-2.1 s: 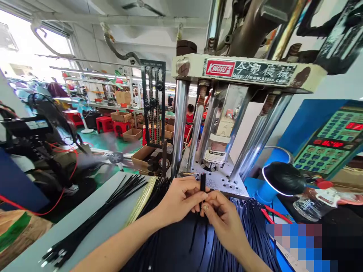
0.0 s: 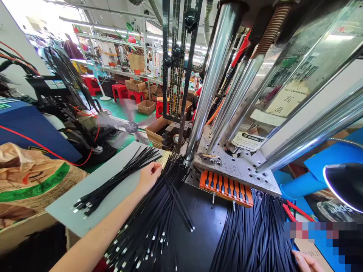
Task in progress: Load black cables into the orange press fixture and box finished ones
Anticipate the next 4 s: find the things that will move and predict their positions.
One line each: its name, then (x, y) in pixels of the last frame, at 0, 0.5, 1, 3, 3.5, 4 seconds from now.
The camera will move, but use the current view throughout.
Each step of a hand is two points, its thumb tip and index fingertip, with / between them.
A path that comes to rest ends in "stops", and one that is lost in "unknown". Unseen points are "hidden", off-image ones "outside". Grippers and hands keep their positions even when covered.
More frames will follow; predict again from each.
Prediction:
pair of black cables: (177, 199) (182, 207) stops
bunch of black cables: (226, 186) (226, 186) (226, 186) hidden (268, 249) (139, 190)
left hand: (162, 168)/(161, 169) (200, 210)/(207, 208) (209, 193)/(211, 192) unknown

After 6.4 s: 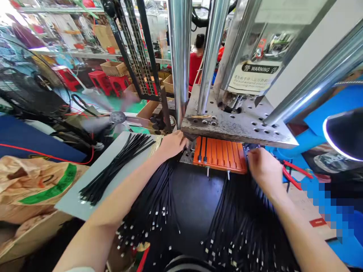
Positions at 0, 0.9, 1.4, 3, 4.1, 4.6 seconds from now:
black flat cable: hidden (215, 168) (223, 145) (211, 149) stops
black flat cable: hidden (244, 179) (227, 145) (216, 150) stops
pair of black cables: hidden hidden hidden hidden (226, 159) (252, 137)
left hand: (187, 140)/(182, 139) (225, 163)/(226, 164) (259, 119)/(243, 125) (199, 137)/(198, 133) (238, 155)/(223, 160) (302, 127)/(270, 127)
right hand: (245, 153)/(246, 152) (246, 175)/(247, 182) (211, 175)/(208, 177) (237, 148)/(237, 149) (225, 167)/(220, 177) (224, 158)/(229, 167)

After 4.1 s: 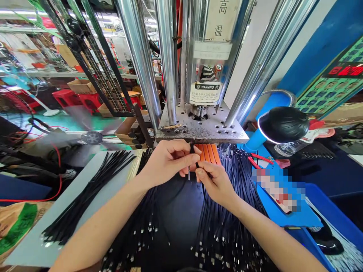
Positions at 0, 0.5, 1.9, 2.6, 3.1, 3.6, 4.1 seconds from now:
pair of black cables: (194, 162) (215, 140) (202, 155) (202, 155) hidden hidden hidden
pair of black cables: hidden hidden hidden (214, 174) (193, 159) (223, 141) (216, 165)
left hand: (200, 157)/(191, 163) (233, 129)/(219, 131) (182, 142)/(183, 143) (171, 169)/(171, 171) (188, 156)/(182, 165) (235, 118)/(226, 134) (210, 174)/(217, 168)
right hand: (197, 169)/(194, 179) (201, 161)/(207, 169) (224, 155)/(227, 158) (212, 175)/(219, 184) (197, 177)/(191, 179) (209, 176)/(215, 182) (210, 145)/(211, 149)

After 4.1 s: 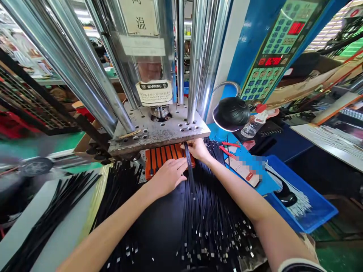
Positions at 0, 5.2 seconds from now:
left hand: (185, 176)/(190, 168) outside

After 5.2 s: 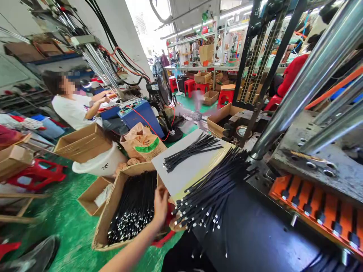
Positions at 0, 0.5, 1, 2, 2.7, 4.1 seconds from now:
left hand: (170, 190)/(171, 187) outside outside outside (254, 240)/(261, 251) (252, 144)/(252, 147)

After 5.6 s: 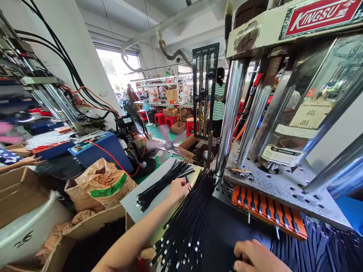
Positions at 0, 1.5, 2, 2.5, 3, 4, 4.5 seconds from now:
bunch of black cables: (267, 208) (271, 199) outside (177, 181) (175, 174) (169, 180) (169, 180)
pair of black cables: (199, 208) hidden (195, 187) (195, 187) (202, 206) (244, 196) (242, 191)
left hand: (190, 184)/(188, 188) (270, 176)/(278, 173) outside (175, 188)/(181, 188) (175, 179)/(172, 171) (246, 217)/(251, 200) unknown

